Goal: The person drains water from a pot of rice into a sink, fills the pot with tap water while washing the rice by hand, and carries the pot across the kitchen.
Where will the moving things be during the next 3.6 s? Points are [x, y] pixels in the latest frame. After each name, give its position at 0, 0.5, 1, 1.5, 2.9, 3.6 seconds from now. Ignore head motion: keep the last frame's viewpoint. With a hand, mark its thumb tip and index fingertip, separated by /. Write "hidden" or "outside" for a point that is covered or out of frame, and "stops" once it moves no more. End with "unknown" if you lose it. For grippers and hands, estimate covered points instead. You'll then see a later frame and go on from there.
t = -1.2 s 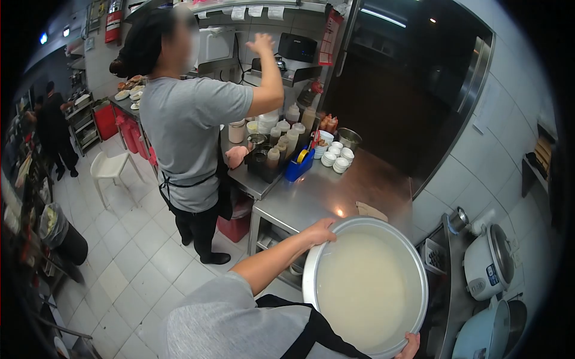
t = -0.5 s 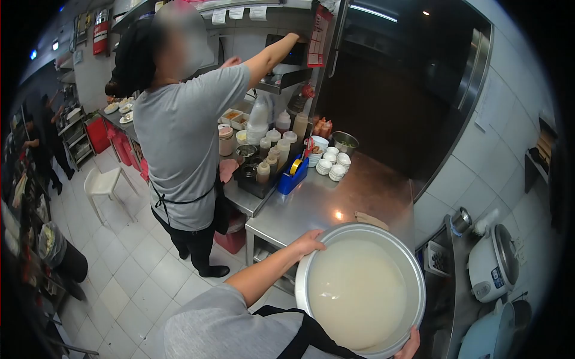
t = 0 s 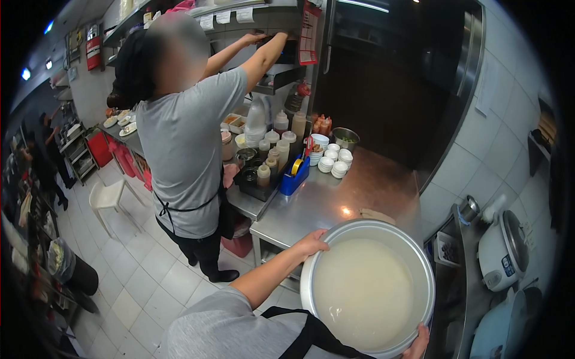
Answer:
large metal rice cooker inner pot with rice: [370, 289] [371, 290] [372, 289] [375, 300] [379, 308] [445, 324]
left hand: [328, 249]/[332, 235] [329, 249]/[334, 235] [331, 250]/[334, 235] [331, 263]/[335, 248] [332, 271]/[334, 253] [414, 277]/[421, 263]
right hand: [421, 325]/[419, 322] [421, 325]/[420, 322] [417, 327]/[420, 320] [417, 340]/[422, 329] [417, 348]/[424, 336] [463, 353]/[468, 346]

